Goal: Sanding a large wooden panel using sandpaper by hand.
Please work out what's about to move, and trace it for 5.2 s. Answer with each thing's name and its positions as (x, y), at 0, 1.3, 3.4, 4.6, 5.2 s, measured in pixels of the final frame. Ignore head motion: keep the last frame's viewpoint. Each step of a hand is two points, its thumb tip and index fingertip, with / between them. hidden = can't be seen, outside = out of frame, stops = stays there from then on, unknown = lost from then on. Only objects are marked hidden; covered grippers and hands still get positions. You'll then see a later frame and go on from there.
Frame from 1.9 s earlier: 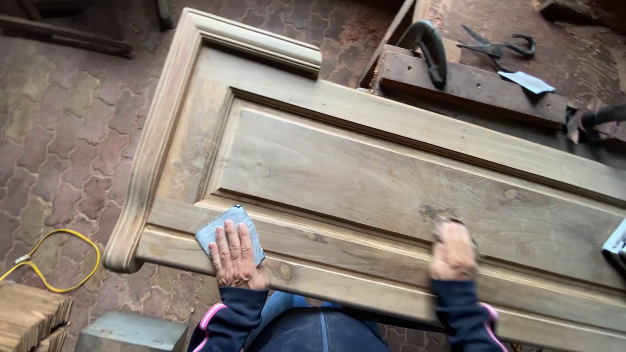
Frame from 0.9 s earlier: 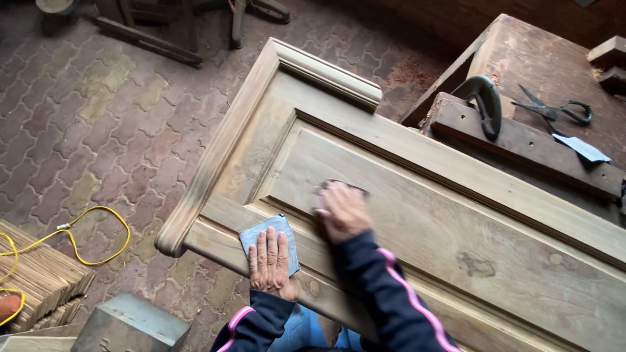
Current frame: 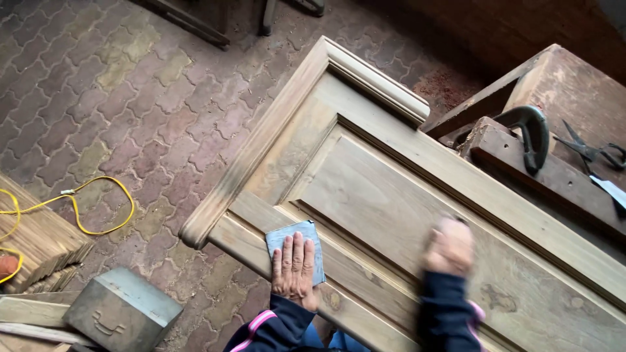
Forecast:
light blue sandpaper: (295, 252) (441, 221) (528, 267) (323, 244) (330, 301)
worn brown sandpaper: (451, 231) outside outside (538, 347) (316, 208)
left hand: (317, 277)/(305, 240) (406, 233)/(428, 209) (527, 290)/(538, 265) (332, 267)/(334, 235) (347, 326)/(336, 297)
right hand: (411, 248)/(416, 233) outside/(610, 350) outside (523, 348)/(516, 329) (317, 235)/(305, 216)

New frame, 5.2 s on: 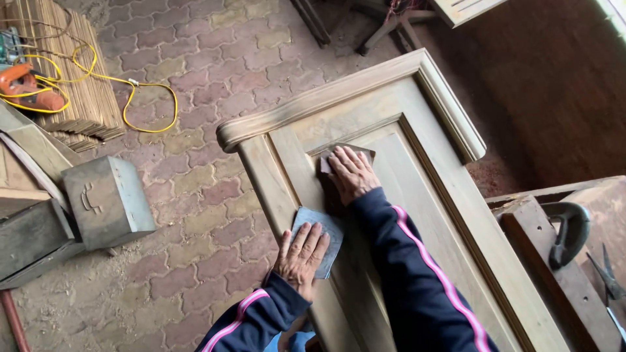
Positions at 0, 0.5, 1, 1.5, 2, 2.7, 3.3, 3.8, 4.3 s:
light blue sandpaper: (316, 240) (315, 241) (316, 241) (315, 237) (318, 236) (320, 237) (319, 233) (323, 231) (320, 227)
worn brown sandpaper: (345, 160) (405, 274) (423, 302) (359, 155) (383, 214) (381, 203) (444, 299) (414, 203) (399, 156)
left hand: (317, 271)/(324, 236) (316, 269)/(324, 235) (320, 271)/(325, 234) (320, 273)/(325, 233) (321, 266)/(326, 229) (323, 267)/(328, 228) (322, 264)/(328, 224) (330, 257)/(335, 223) (341, 252)/(346, 217)
right hand: (333, 184)/(332, 162) (396, 290)/(389, 267) (410, 310)/(406, 284) (348, 177)/(346, 159) (372, 230)/(368, 209) (366, 222)/(366, 196) (429, 307)/(430, 281) (402, 218)/(405, 194) (381, 170)/(392, 149)

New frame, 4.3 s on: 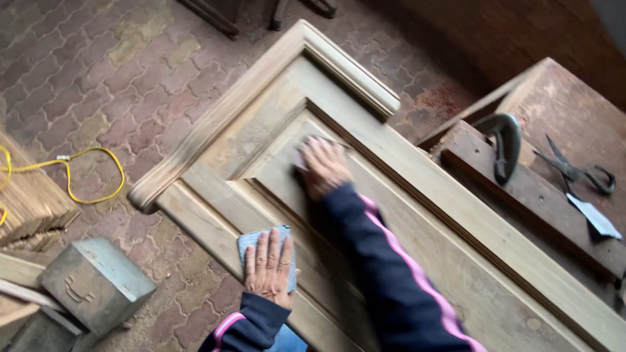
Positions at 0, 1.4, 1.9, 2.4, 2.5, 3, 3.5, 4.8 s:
light blue sandpaper: (266, 257) (461, 297) (313, 232) (310, 227) stops
worn brown sandpaper: (318, 154) (551, 349) (377, 183) (354, 165) (328, 136) (321, 128) (322, 127) (369, 174)
left hand: (298, 270)/(286, 238) (458, 303)/(460, 262) (334, 248)/(327, 213) (330, 246)/(325, 208) (327, 250)/(325, 210) (329, 249)/(325, 212) (328, 249)/(325, 210) (334, 242)/(325, 206)
right hand: (308, 174)/(308, 150) outside/(540, 345) (363, 197)/(365, 175) (340, 176)/(338, 155) (320, 154)/(319, 135) (313, 145)/(317, 128) (314, 147)/(319, 127) (357, 189)/(350, 167)

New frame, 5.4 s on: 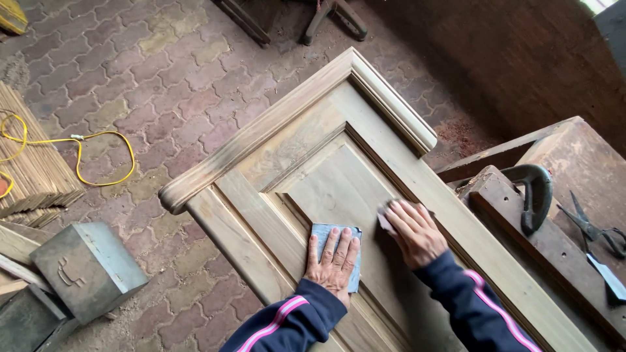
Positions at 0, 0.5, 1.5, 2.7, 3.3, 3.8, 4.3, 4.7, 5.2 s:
light blue sandpaper: (335, 255) (336, 255) (335, 158) (315, 252) stops
worn brown sandpaper: (402, 216) (368, 177) (482, 319) (388, 206) (369, 189) (357, 181) (353, 161) (357, 163) (346, 150)
left hand: (353, 278)/(354, 238) (351, 276)/(355, 240) (369, 180)/(363, 149) (334, 275)/(334, 241) stops
right hand: (388, 230)/(385, 206) (358, 189)/(359, 169) (460, 329)/(473, 309) (372, 215)/(369, 197) (354, 197)/(349, 179) (348, 195)/(340, 177) (352, 178)/(336, 161) (358, 181)/(340, 164) (344, 172)/(330, 149)

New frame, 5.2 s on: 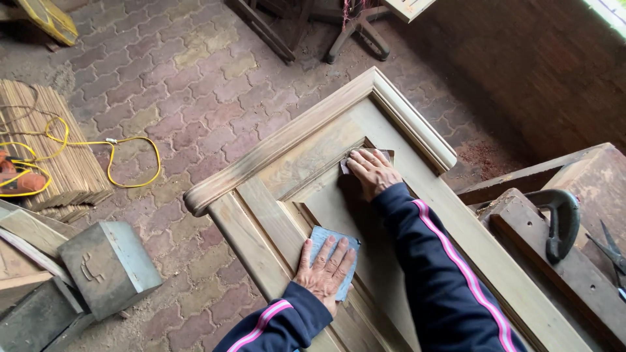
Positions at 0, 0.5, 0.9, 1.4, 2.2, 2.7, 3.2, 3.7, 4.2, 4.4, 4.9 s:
light blue sandpaper: (333, 260) (332, 258) (334, 255) (333, 255) (330, 243) (336, 240) (334, 237) (335, 238) (323, 231) (350, 231) (496, 326)
worn brown sandpaper: (365, 161) (459, 269) (370, 168) (444, 255) (507, 327) outside outside outside outside outside outside
left hand: (350, 284)/(352, 248) (350, 282)/(351, 247) (350, 278)/(353, 243) (351, 278)/(356, 244) (348, 268)/(353, 238) (350, 266)/(355, 235) (347, 266)/(351, 234) (344, 266)/(350, 234) (333, 257)/(335, 224) (372, 260)/(364, 226) (495, 349)/(515, 327)
right hand: (362, 184)/(350, 160) (453, 281)/(439, 260) (365, 186)/(356, 168) (439, 262)/(431, 242) (487, 320)/(488, 307) (478, 311)/(477, 306) outside outside outside outside outside

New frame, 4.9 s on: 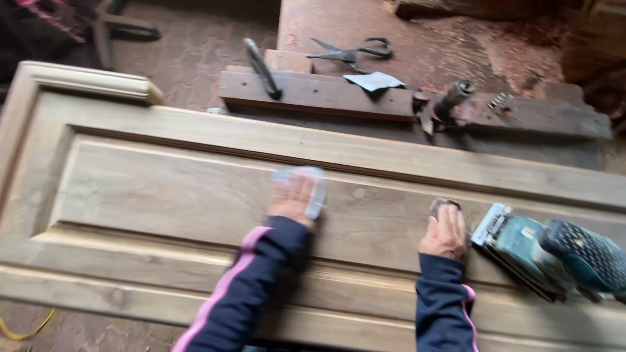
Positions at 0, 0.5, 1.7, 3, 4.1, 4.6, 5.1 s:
light blue sandpaper: (299, 191) (124, 258) (126, 261) (130, 259) (111, 295) (120, 299) (123, 298)
worn brown sandpaper: (446, 211) (332, 200) (157, 168) (329, 240) (205, 226) (127, 232) (103, 234)
left hand: (314, 206)/(309, 180) (161, 260)/(134, 237) (158, 260)/(133, 237) (157, 262)/(136, 239) (137, 307)/(106, 285) (146, 317)/(114, 291) (152, 314)/(116, 287)
right hand: (432, 220)/(443, 207) (333, 217)/(321, 198) (155, 186)/(142, 173) (326, 253)/(314, 235) (211, 242)/(188, 231) (134, 249)/(109, 240) (110, 250)/(86, 241)

